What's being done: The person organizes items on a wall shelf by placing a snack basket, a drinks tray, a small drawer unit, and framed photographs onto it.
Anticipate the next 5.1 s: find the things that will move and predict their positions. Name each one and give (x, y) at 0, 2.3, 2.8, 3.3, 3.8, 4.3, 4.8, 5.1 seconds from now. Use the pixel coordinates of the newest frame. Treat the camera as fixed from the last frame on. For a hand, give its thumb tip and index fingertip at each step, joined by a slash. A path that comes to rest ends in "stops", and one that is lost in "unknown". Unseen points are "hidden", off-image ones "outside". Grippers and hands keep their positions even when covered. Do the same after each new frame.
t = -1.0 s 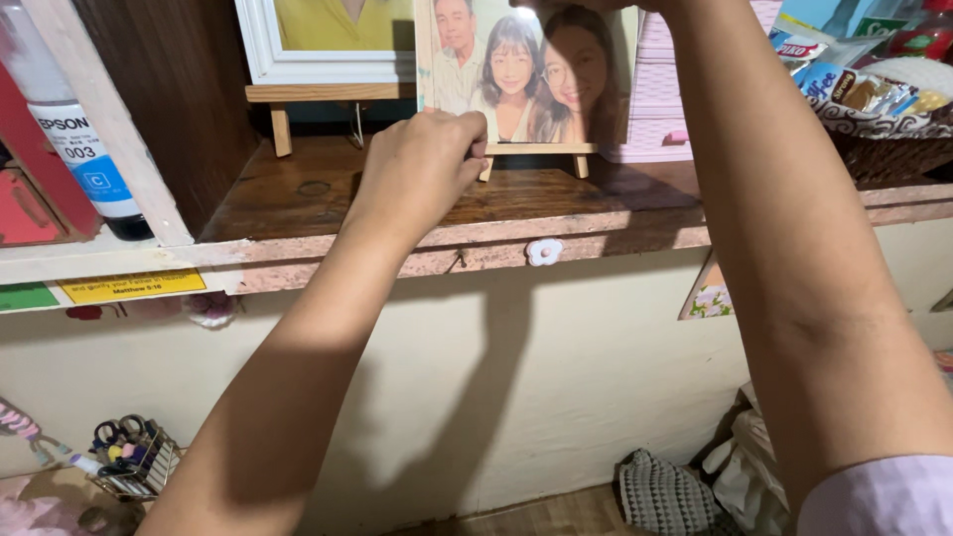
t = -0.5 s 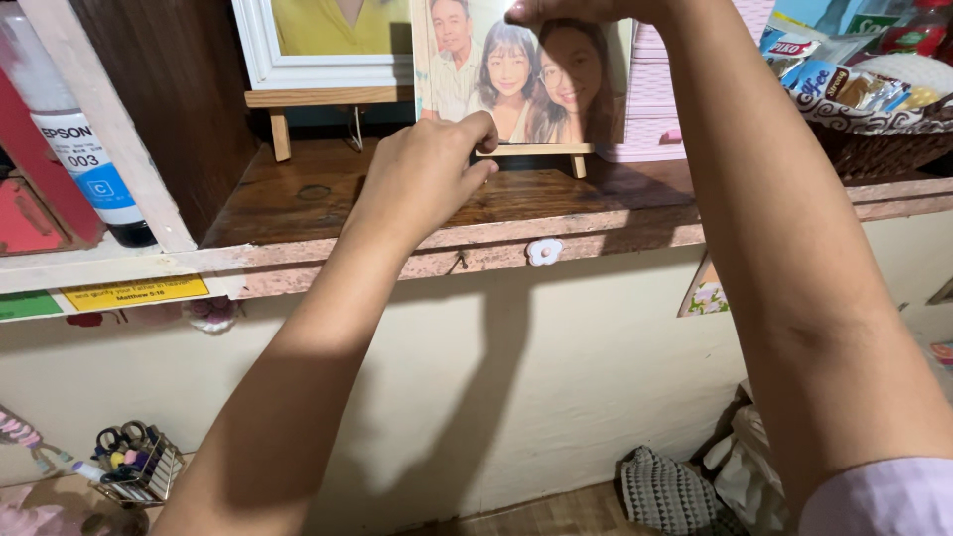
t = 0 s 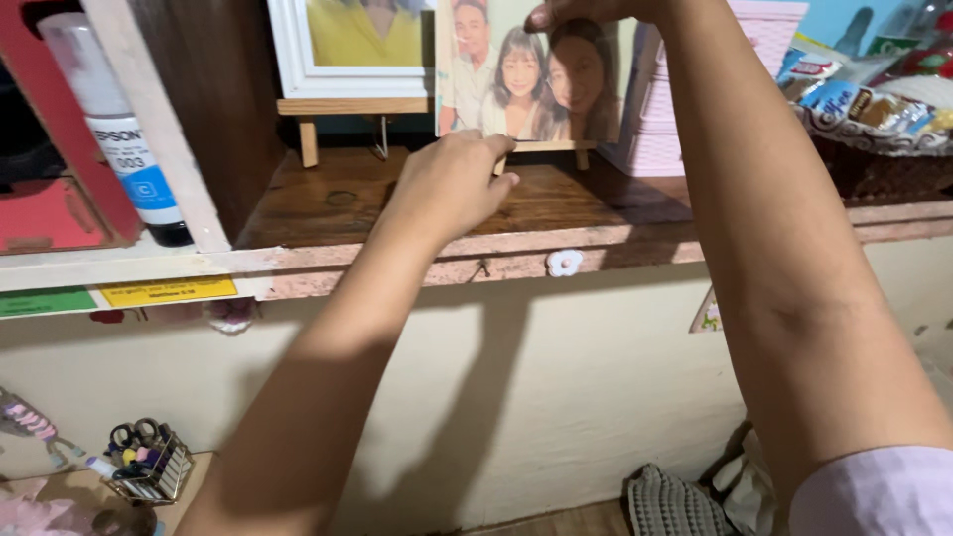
white and pink instant camera: hidden hidden (19, 519) (19, 519) (19, 519) (19, 519) (47, 509) outside
left hand: (512, 178)/(505, 149) (510, 171)/(506, 168) (423, 484)/(450, 447) outside outside outside outside outside
right hand: (539, 19)/(563, 21) (546, 26)/(554, 14) outside outside outside (112, 522)/(115, 527) (100, 502)/(115, 494) (96, 524)/(95, 532)

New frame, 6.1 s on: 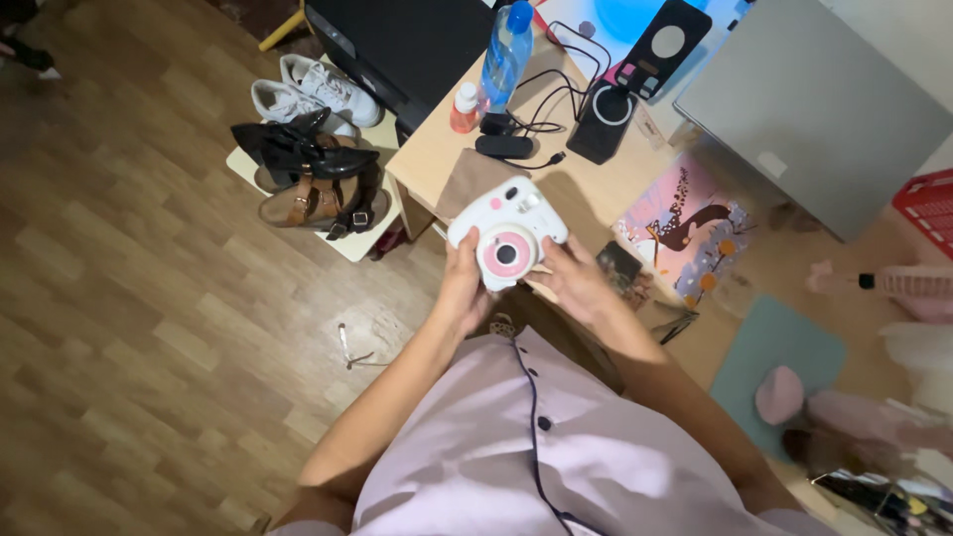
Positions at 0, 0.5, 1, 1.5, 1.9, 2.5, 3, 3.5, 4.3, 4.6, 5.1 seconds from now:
white and pink instant camera: (506, 235) (535, 252) (560, 213) (548, 194) (565, 194) (563, 194) (584, 194) (569, 212) (562, 246) stops
brown folded cloth: (474, 182) (474, 182) (474, 182) (459, 167) (491, 179) (730, 336) (738, 357) stops
pink spray bottle: (871, 417) (871, 417) (871, 417) (871, 417) (871, 417) (871, 417) (943, 376) (911, 312) (386, 206) (358, 89) (401, 36)
left hand: (473, 230)/(475, 218) (512, 260)/(508, 245) (476, 204)/(460, 185) (435, 185)/(420, 184) (472, 175)/(463, 159) (608, 263)/(608, 253) (583, 233)/(583, 197) (580, 259)/(591, 223) (353, 278)/(353, 271) (326, 222)/(329, 217) (292, 183)/(294, 179)
right hand: (550, 237)/(539, 222) (521, 277)/(548, 219) (542, 236)/(569, 195) (520, 207)/(563, 178) (535, 217)/(581, 180) (734, 347)/(743, 331) outside outside (389, 176)/(389, 158) (373, 83)/(382, 73) (405, 31)/(416, 20)

